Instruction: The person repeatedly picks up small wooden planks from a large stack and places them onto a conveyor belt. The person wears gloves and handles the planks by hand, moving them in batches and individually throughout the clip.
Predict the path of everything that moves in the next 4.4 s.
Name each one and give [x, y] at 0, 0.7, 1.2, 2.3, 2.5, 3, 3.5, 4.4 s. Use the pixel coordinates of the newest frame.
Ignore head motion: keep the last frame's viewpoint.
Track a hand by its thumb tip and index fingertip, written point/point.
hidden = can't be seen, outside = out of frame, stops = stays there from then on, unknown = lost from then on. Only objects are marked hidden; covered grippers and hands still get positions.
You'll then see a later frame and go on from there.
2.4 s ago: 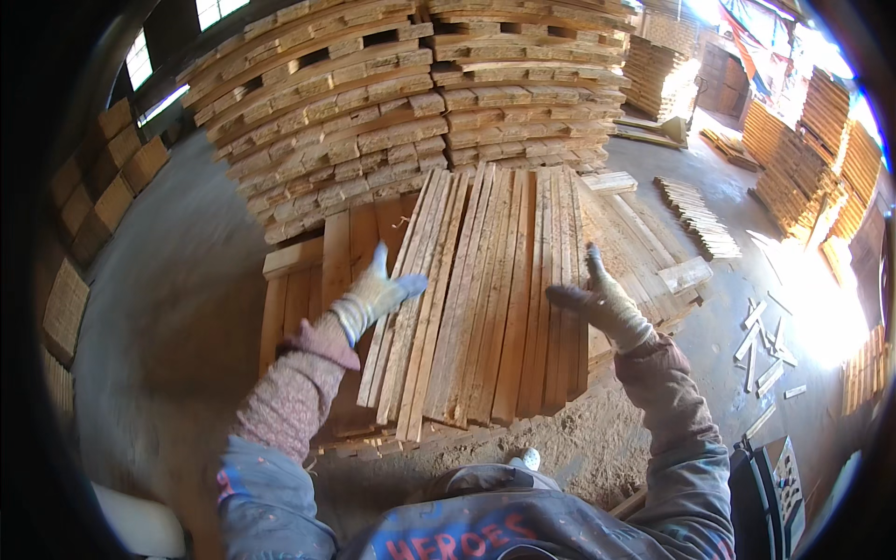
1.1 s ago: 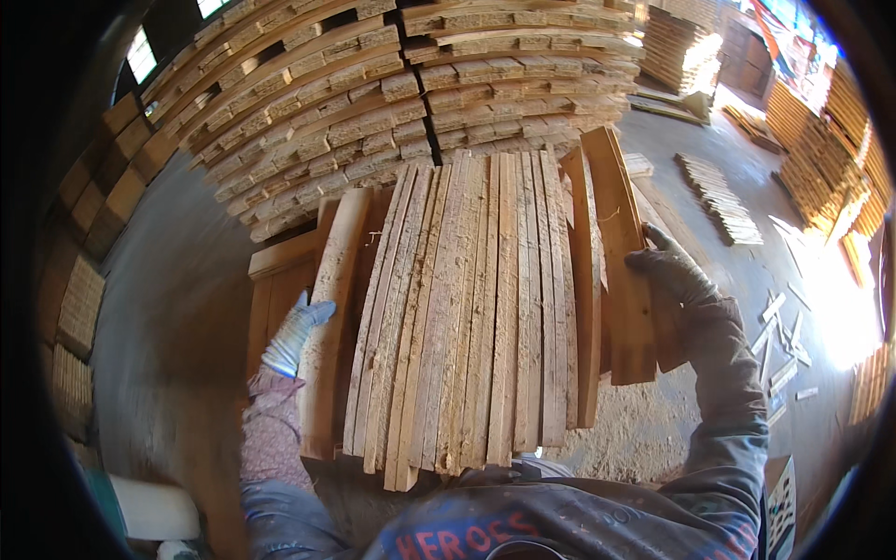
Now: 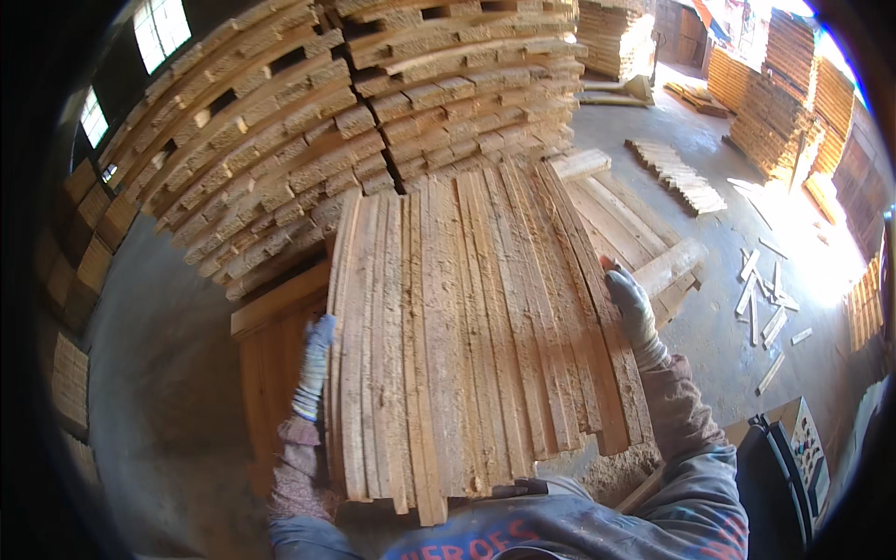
bundle of wooden planks: [469, 336] [487, 344] [679, 511] [775, 446] [775, 446] hidden hidden hidden
bundle of wooden planks: hidden hidden hidden [375, 150] [375, 150] [362, 204] [376, 198] [499, 152]
left hand: [325, 320]/[333, 310] [318, 292]/[330, 275] [705, 354]/[711, 354] [770, 302]/[780, 279] [571, 147]/[568, 130] [279, 226]/[285, 228] [301, 219]/[315, 222] [500, 138]/[462, 132]
right hand: [609, 271]/[600, 255] [621, 318]/[626, 282] outside unknown

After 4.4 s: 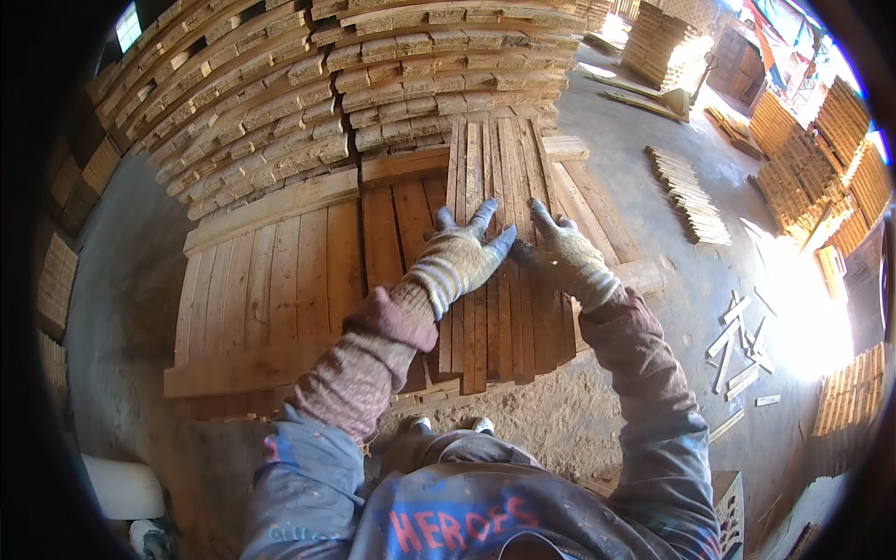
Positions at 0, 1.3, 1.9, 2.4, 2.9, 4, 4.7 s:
bundle of wooden planks: [504, 252] [470, 234] [470, 234] [470, 234] [470, 234] [485, 249] [466, 263]
small bunch of wooden planks: [266, 294] [203, 309] [175, 339] [199, 331] [227, 323] hidden hidden
small bunch of wooden planks: hidden [242, 265] [263, 290] [364, 301] [545, 254] hidden hidden
left hand: [510, 234]/[472, 197] [180, 270]/[196, 276] [172, 313]/[183, 310] [188, 309]/[208, 311] [216, 300]/[233, 298] [438, 220]/[369, 178] [355, 226]/[370, 228]
right hand: [506, 251]/[540, 204] [224, 271]/[252, 260] [256, 308]/[279, 273] [357, 338]/[399, 289] [572, 297]/[597, 239] [566, 235]/[589, 214] [556, 220]/[541, 220]

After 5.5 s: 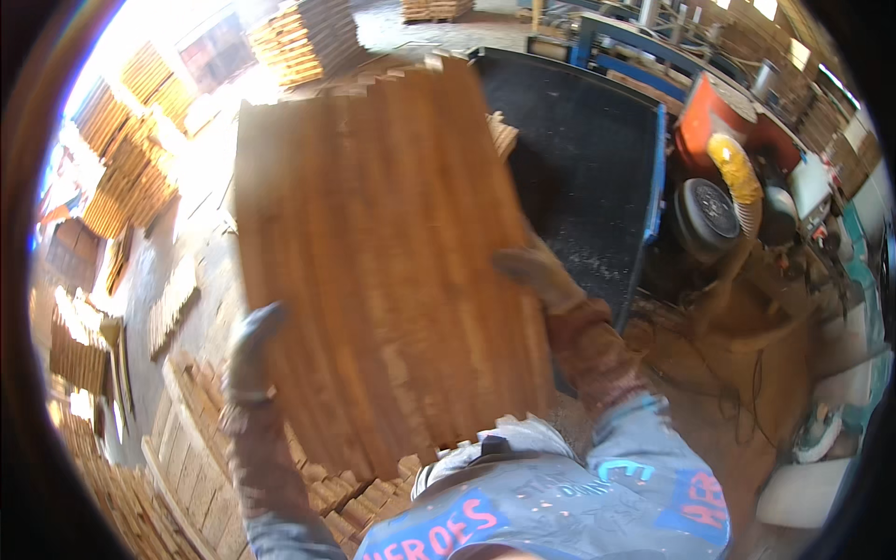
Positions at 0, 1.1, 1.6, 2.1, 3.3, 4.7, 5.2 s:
bundle of wooden planks: [385, 266] [561, 223] stops
single wooden plank: hidden hidden outside [224, 383] [616, 222] stops
left hand: [267, 327]/[275, 304] [340, 303]/[313, 290] outside [268, 441]/[250, 433] [306, 175]/[303, 170] [197, 473]/[191, 484] [413, 198]/[418, 184]
right hand: [495, 255]/[488, 215] [625, 215]/[631, 209] [440, 167]/[434, 139] [416, 291]/[393, 249] [625, 257]/[653, 251] [444, 177]/[441, 153] [392, 246]/[398, 197]

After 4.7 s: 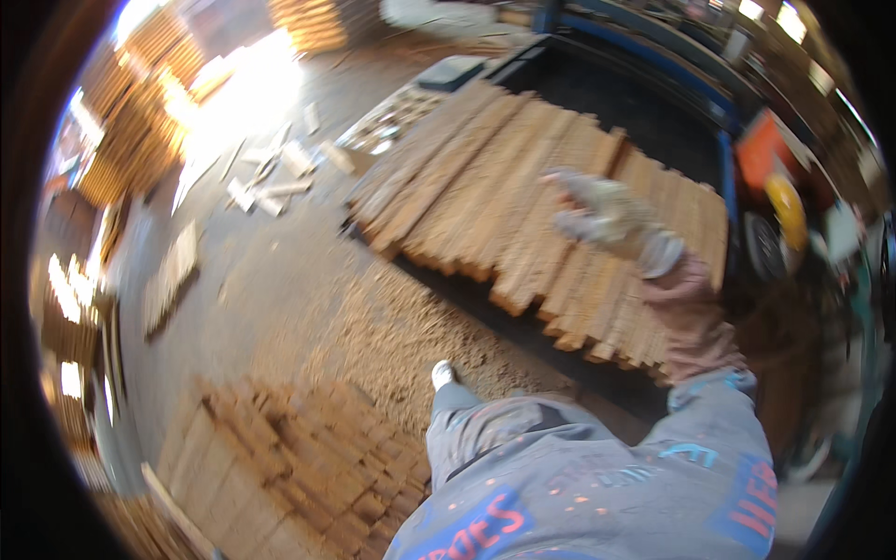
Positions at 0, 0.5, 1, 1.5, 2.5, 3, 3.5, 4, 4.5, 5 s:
single wooden plank: hidden [492, 124] [731, 279] [719, 287] [558, 340] [289, 274] [221, 448] [183, 412] [181, 381] [174, 395]
bundle of wooden planks: hidden hidden hidden hidden hidden outside outside outside outside [324, 545]
left hand: [217, 540]/[211, 545] [521, 265]/[506, 225] [604, 268]/[602, 246] [363, 138]/[362, 142] [281, 287]/[286, 286] [270, 446]/[263, 439] outside outside outside outside
right hand: [552, 223]/[543, 181] [497, 350]/[492, 257] [702, 334]/[718, 319] [719, 340]/[722, 329] [537, 416]/[557, 393] [357, 322]/[348, 307] [258, 423]/[255, 418] [208, 379]/[207, 379] [186, 365]/[185, 364] [174, 382]/[177, 385]

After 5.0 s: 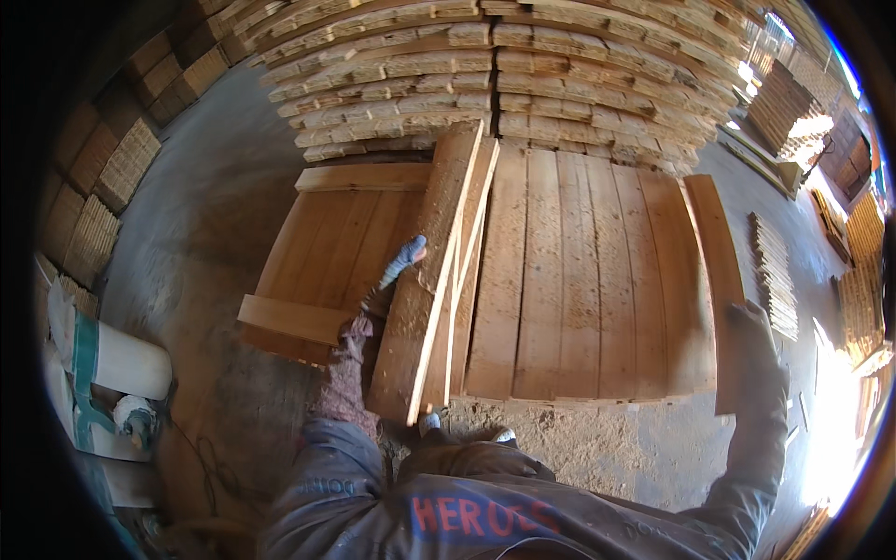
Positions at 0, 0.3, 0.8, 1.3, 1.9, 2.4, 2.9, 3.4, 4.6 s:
single wooden plank: [722, 287] [615, 316] hidden hidden hidden hidden hidden hidden hidden
bundle of wooden planks: [437, 273] [358, 274] [337, 268] [333, 261] [323, 251] [323, 251] [323, 251] [323, 251] [327, 265]
small bunch of wooden planks: hidden [590, 270] [590, 270] [590, 270] [602, 284] [610, 285] [600, 288] [617, 280] hidden
left hand: [414, 256]/[421, 243] [325, 277]/[327, 251] [311, 251]/[297, 233] [339, 233]/[313, 187] [502, 258]/[498, 257] [541, 258]/[536, 253] [565, 264]/[566, 255] [605, 256]/[605, 256] [262, 246]/[262, 233]
right hand: [733, 307]/[727, 303] [614, 338]/[621, 308] [339, 286]/[372, 270] [353, 318]/[396, 263] [696, 276]/[688, 286] [681, 278]/[676, 273] [661, 279]/[647, 267] [653, 280]/[640, 274] [409, 253]/[438, 254]

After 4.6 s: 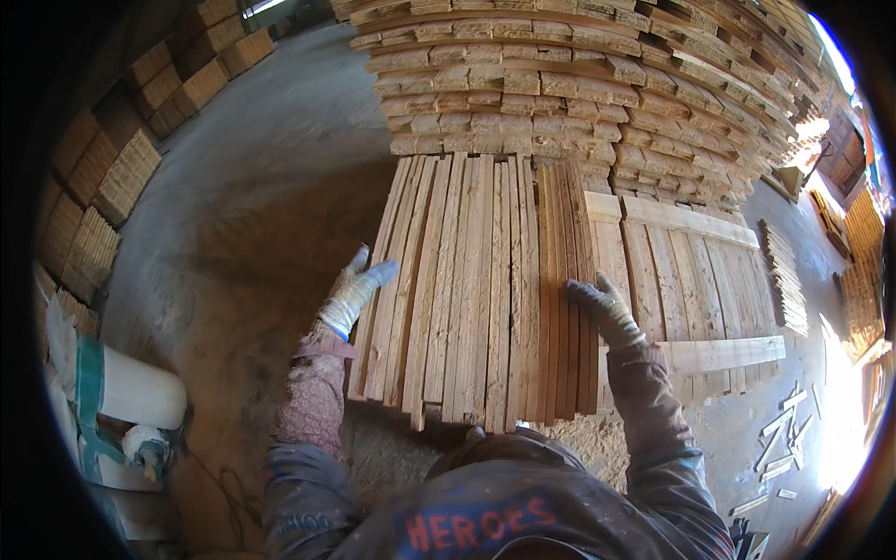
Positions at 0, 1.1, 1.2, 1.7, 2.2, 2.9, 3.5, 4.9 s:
bundle of wooden planks: [473, 287] [573, 313] [589, 325] outside outside outside stops
pair of wooden planks: hidden hidden hidden hidden hidden [447, 38] [419, 39] [490, 107]
pair of wooden planks: [707, 354] [707, 354] [707, 354] [707, 354] [707, 354] [707, 354] [625, 226] [585, 163]
left hand: [394, 265]/[376, 249] [446, 203]/[462, 204] [484, 184]/[499, 202] outside outside [446, 173]/[475, 125] [417, 102]/[437, 72] [549, 62]/[545, 90]
right hand: [577, 275]/[579, 276] [667, 383]/[695, 352] [656, 413]/[694, 394] outside outside [749, 493]/[769, 501] [643, 193]/[637, 165] [572, 83]/[569, 96]

